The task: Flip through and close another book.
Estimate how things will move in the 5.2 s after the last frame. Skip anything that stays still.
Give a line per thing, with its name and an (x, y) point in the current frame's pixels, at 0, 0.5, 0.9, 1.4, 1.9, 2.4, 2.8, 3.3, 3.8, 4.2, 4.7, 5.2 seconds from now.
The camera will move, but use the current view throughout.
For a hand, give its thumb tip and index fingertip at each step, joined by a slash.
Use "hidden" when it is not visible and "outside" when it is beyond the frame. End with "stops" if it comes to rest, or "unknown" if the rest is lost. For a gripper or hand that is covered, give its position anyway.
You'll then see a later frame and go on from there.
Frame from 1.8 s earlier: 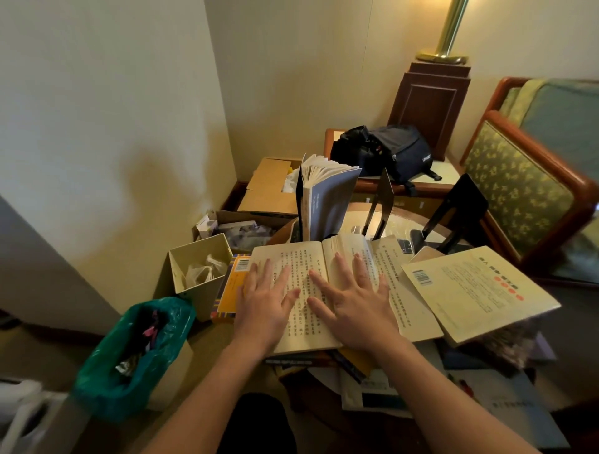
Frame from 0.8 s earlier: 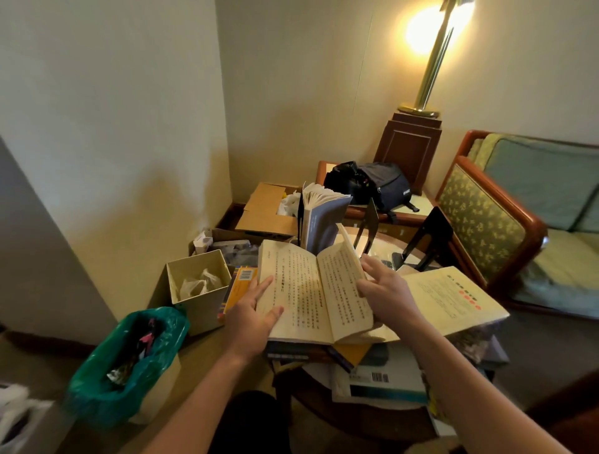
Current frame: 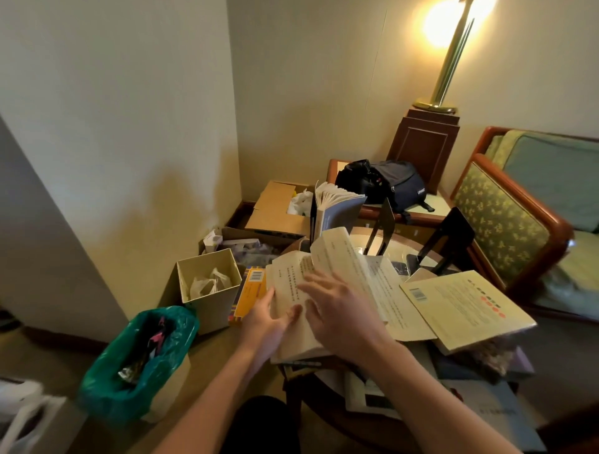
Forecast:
blue paperback book: (337, 295) (340, 304) (342, 306) (345, 308) (346, 306) (346, 308) (347, 306) (346, 309) (346, 305) stops
left hand: (301, 305)/(274, 282) (310, 313)/(269, 280) (308, 309)/(277, 273) (308, 280)/(309, 259) (313, 342)/(317, 305) (312, 286)/(312, 264) (316, 323)/(314, 294) (316, 280)/(307, 258) (318, 323)/(293, 288) (311, 323)/(286, 286) (310, 324)/(286, 286) (266, 284)/(274, 282)
right hand: (303, 299)/(292, 277) (334, 300)/(341, 266) (329, 305)/(332, 274) (325, 309)/(335, 276) (325, 309)/(336, 276) (326, 308)/(336, 276) (326, 308)/(336, 275) (326, 307)/(336, 276) (334, 306)/(340, 277) (357, 307)/(383, 269) (389, 281)/(394, 263) (274, 318)/(301, 272)

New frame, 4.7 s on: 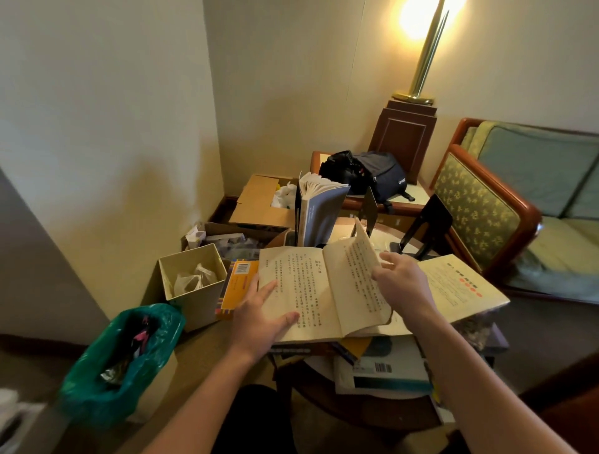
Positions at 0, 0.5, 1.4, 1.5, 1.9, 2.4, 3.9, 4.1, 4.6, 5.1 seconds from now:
blue paperback book: (332, 290) (331, 289) (332, 293) (332, 293) (335, 291) (334, 292) (334, 296) (328, 304) (325, 311) (326, 310)
left hand: (298, 311)/(273, 276) (252, 274)/(260, 273) (296, 276)/(296, 253) (295, 268)/(295, 247) (304, 318)/(302, 288) (306, 276)/(301, 253) (299, 304)/(273, 273) (289, 315)/(263, 277) (284, 303)/(273, 271) (288, 264)/(288, 247)
right hand: (374, 266)/(378, 249) (262, 307)/(287, 261) (309, 293)/(313, 265) (309, 292)/(313, 265) (311, 294)/(314, 264) (311, 292)/(314, 264) (309, 296)/(312, 268) (303, 306)/(307, 274) (298, 318)/(301, 283) (297, 318)/(302, 282)

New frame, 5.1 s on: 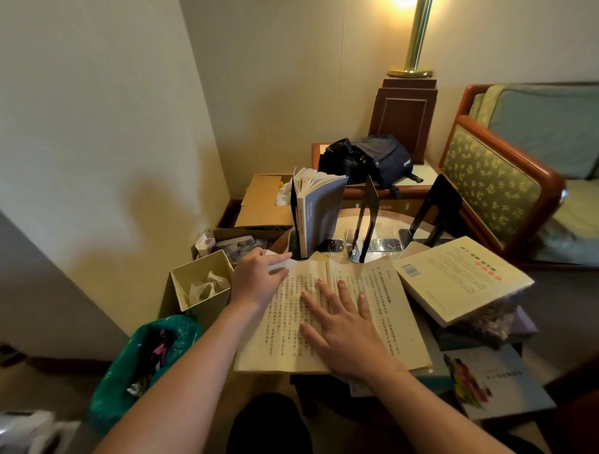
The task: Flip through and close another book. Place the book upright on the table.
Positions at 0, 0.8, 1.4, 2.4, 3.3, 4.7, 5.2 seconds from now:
blue paperback book: (331, 312) (341, 328) (358, 343) (454, 317) (482, 352) (387, 179) (387, 193)
left hand: (288, 268)/(287, 250) (277, 334)/(277, 307) (268, 311)/(277, 290) (398, 301)/(385, 283) (349, 278)/(343, 256) (322, 167)/(328, 163) (326, 190)/(335, 179)
right hand: (300, 324)/(303, 285) (321, 324)/(320, 288) (386, 327)/(394, 292) (411, 291)/(403, 262) (434, 310)/(417, 288) (420, 260)/(428, 236) (417, 261)/(428, 236)

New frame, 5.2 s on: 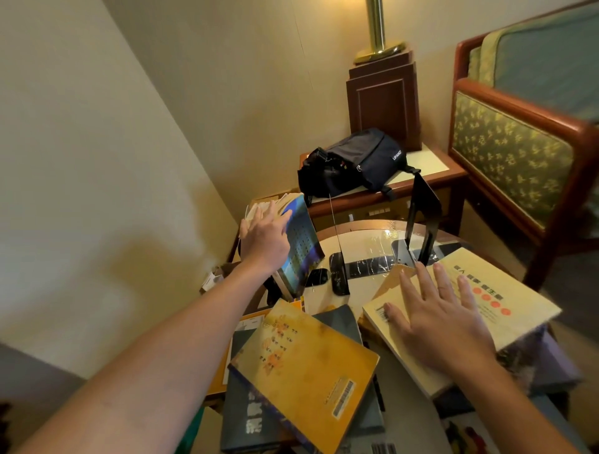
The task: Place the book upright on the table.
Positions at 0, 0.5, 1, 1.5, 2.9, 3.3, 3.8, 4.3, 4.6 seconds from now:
blue paperback book: (299, 245) (299, 246) (285, 257) (287, 262) stops
yellow-orange book: (305, 369) (305, 369) (305, 369) (305, 367) (280, 356) (274, 368) (328, 377) (418, 360) (395, 342)
left hand: (278, 226)/(290, 210) (290, 231)/(285, 205) (281, 277)/(274, 242) (273, 370)/(261, 332) (212, 332)/(232, 320) (232, 334)/(234, 281) (305, 357)/(326, 313) (395, 362)/(392, 315) (342, 278)/(343, 242)
right hand: (388, 301)/(404, 262) (390, 303)/(402, 263) (376, 325)/(388, 286) (326, 391)/(336, 334) (327, 352)/(311, 322) (253, 359)/(255, 302) (319, 341)/(315, 286) (431, 358)/(421, 302) (431, 318)/(419, 268)

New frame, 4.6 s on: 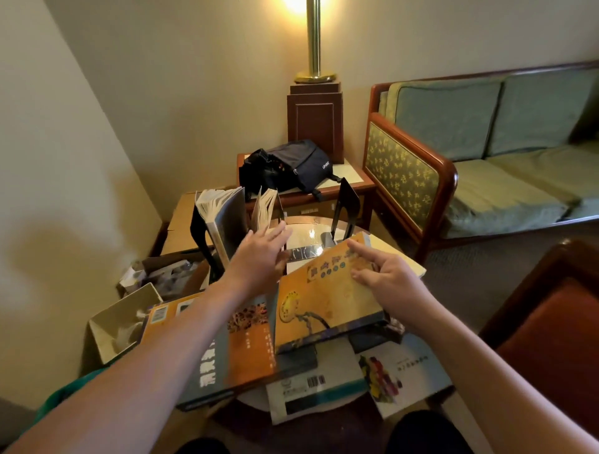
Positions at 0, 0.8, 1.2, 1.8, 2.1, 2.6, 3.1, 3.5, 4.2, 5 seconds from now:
blue paperback book: (265, 213) (229, 210) (203, 209) (203, 230) (209, 227) (217, 225) (245, 209) (267, 223) stops
yellow-orange book: (328, 295) (268, 222) (244, 230) (229, 234) (234, 233) (240, 228) (275, 222) stops
cream book with red dots: (398, 257) (398, 257) (398, 257) (398, 257) (398, 257) (398, 257) (398, 257) (366, 275) (371, 265) (398, 278)
left hand: (290, 250)/(290, 223) (233, 243)/(234, 202) (226, 244)/(224, 203) (222, 251)/(203, 207) (227, 247)/(215, 209) (231, 245)/(220, 205) (270, 256)/(259, 215) (346, 286)/(330, 245) (364, 316)/(370, 272) (346, 301)/(368, 280)
right hand: (354, 268)/(347, 237) (276, 192)/(269, 174) (238, 200)/(234, 175) (207, 199)/(215, 185) (218, 193)/(225, 186) (232, 203)/(238, 190) (282, 229)/(278, 208) (365, 265)/(362, 242) (395, 270)/(406, 254) (409, 273)/(395, 250)

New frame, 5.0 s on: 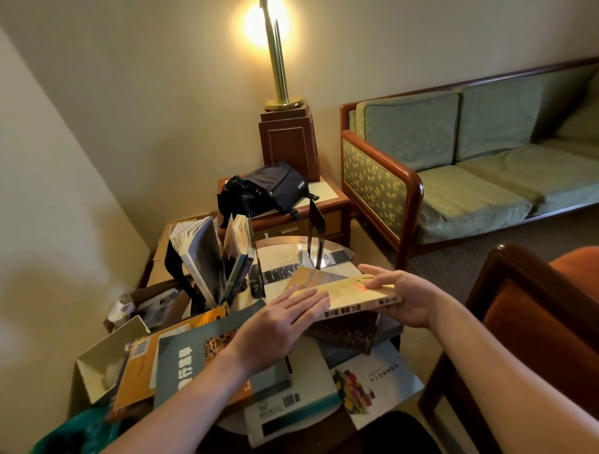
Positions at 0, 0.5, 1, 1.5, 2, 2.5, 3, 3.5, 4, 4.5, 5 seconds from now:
blue paperback book: (235, 257) (235, 257) (235, 257) (226, 234) (201, 236) (187, 240) (185, 243) (184, 240) (185, 262) (192, 261) (192, 261)
yellow-orange book: (247, 257) (247, 257) (247, 257) (242, 229) (220, 241) (207, 254) (203, 253) (198, 250) (194, 261) (199, 261) (199, 261)
cream book with red dots: (346, 296) (328, 269) (316, 269) (307, 268) (303, 270) (293, 267) (239, 237) (220, 259) (207, 262) stops
left hand: (308, 321)/(327, 299) (309, 331)/(310, 283) (271, 265)/(263, 235) (261, 273)/(253, 236) (231, 270)/(221, 233) (213, 276)/(193, 238) (207, 276)/(189, 237) (200, 277)/(191, 239) (183, 273)/(163, 245) (177, 280)/(160, 249) (176, 300)/(160, 274)
right hand: (365, 289)/(355, 267) (348, 263)/(337, 230) (319, 248)/(310, 213) (307, 247)/(296, 212) (303, 247)/(290, 213) (292, 248)/(272, 211) (246, 220)/(236, 187) (211, 236)/(208, 218) (182, 243)/(194, 226) (198, 243)/(205, 232) (204, 257)/(213, 247)

